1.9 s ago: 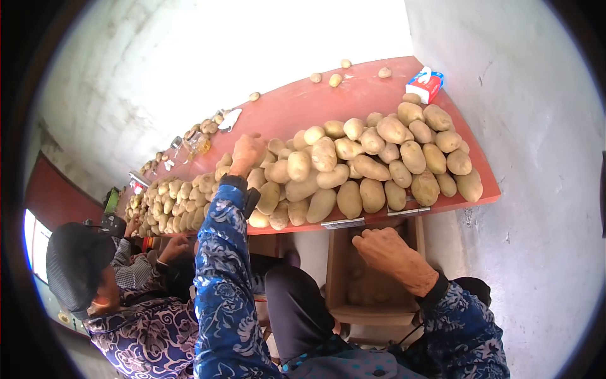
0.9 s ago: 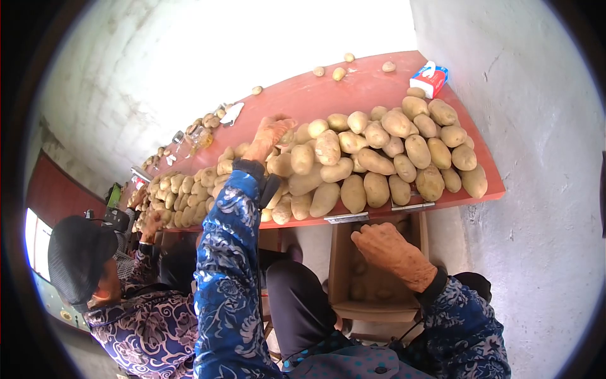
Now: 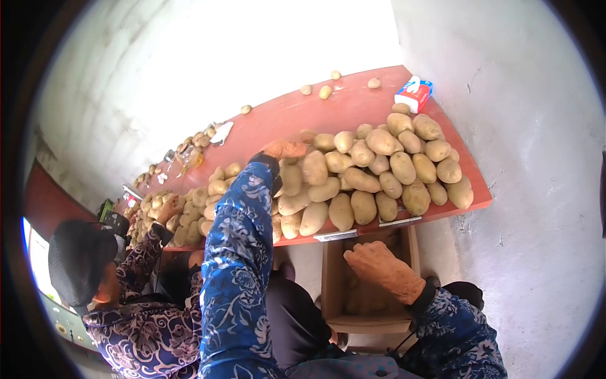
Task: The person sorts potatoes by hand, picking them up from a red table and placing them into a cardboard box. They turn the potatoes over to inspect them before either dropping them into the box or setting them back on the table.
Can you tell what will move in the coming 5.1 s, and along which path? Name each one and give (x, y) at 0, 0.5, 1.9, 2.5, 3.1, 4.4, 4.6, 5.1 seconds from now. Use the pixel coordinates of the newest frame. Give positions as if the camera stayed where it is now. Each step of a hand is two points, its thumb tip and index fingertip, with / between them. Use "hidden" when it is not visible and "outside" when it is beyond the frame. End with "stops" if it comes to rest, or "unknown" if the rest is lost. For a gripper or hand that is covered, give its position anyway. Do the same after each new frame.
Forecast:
pale yellow potato: (310, 120) (312, 109) (292, 96) stops
left hand: (303, 146)/(308, 132) (283, 156)/(280, 143) (369, 299)/(372, 285) (369, 266)/(371, 264) (360, 256)/(361, 249) (349, 244)/(351, 233) (348, 247)/(349, 240) (351, 245)/(352, 239)
right hand: (356, 261)/(357, 260) (355, 264)/(356, 263) (394, 261)/(394, 254) (400, 260)/(400, 252) (399, 266)/(399, 259) (374, 282)/(376, 278) (354, 293)/(355, 283) (356, 297)/(358, 284)

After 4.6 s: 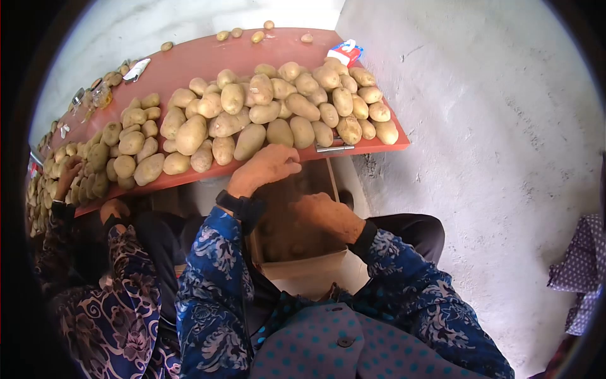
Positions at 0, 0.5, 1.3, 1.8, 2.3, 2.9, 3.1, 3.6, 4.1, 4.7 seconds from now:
long narrow brown potato: (303, 107) (303, 107) (300, 104) (295, 102) (295, 171) hidden hidden hidden hidden hidden
oblong tan potato: (343, 101) (343, 101) (343, 101) (343, 101) (343, 101) (343, 101) (343, 101) (343, 99) (301, 187) hidden
left hand: (298, 166)/(295, 162) (301, 165)/(298, 161) (223, 97)/(232, 95) (229, 95)/(238, 94) (239, 96)/(247, 96) (240, 97)/(248, 96) (242, 98)/(250, 97) (247, 97)/(255, 97) stops
right hand: (300, 220)/(298, 211) (306, 223)/(304, 210) (305, 111)/(307, 99) (298, 111)/(300, 95) (301, 179)/(295, 156) (324, 140)/(324, 126) (344, 123)/(348, 104) (339, 107)/(347, 85) (308, 190)/(305, 165) (323, 123)/(332, 105)

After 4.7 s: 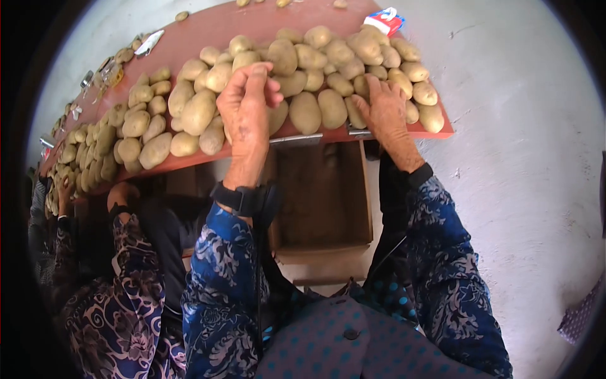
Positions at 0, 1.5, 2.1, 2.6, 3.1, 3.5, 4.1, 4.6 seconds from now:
plump tan potato: (365, 47) (365, 47) (361, 41) (357, 119) hidden hidden hidden hidden
rounded tan potato: (339, 53) (339, 53) (339, 53) (339, 53) (339, 53) (342, 49) (349, 49) (345, 124)
right hand: (356, 99)/(367, 79) (368, 82)/(373, 53) (364, 55)/(353, 32) (357, 125)/(350, 98) (341, 141)/(339, 122) (340, 67)/(353, 37) (351, 59)/(361, 39) (354, 141)/(356, 108)

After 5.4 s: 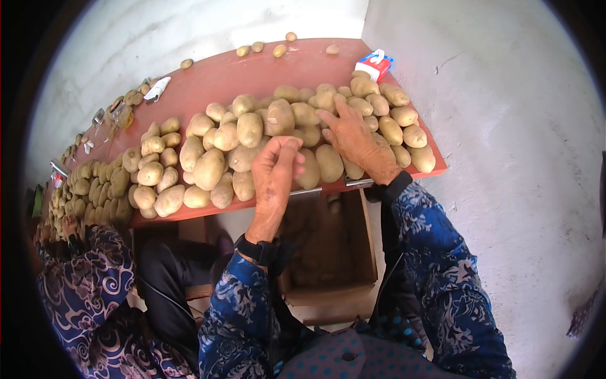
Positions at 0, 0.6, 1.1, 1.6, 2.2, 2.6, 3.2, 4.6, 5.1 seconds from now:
pinkish tan potato: (327, 101) (337, 125) (342, 226) hidden hidden hidden hidden hidden hidden
large scuffed potato: (279, 117) (279, 117) (279, 117) (279, 117) (279, 117) (279, 117) (279, 117) (356, 206) hidden
left hand: (292, 140)/(301, 143) (293, 139)/(302, 142) (296, 143)/(304, 145) (293, 141)/(301, 144) (296, 144)/(304, 147) (304, 146)/(312, 149) (339, 165)/(341, 170) (349, 225)/(372, 194) (316, 166)/(317, 157)
right hand: (329, 131)/(323, 110) (344, 151)/(335, 131) (342, 232)/(332, 214) (373, 174)/(373, 154) (424, 148)/(423, 137) (436, 151)/(435, 146) (422, 156)/(422, 144) (426, 149)/(426, 142) (428, 150)/(428, 142)

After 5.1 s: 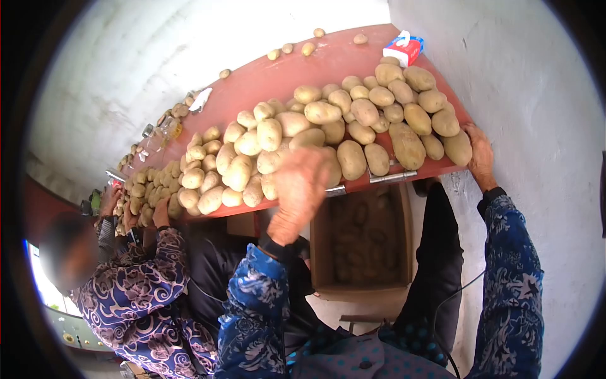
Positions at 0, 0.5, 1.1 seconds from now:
curved oblong potato: (307, 139) (310, 138) (364, 233)
left hand: (326, 164)/(326, 155) (312, 150)/(307, 127) (361, 228)/(367, 214)

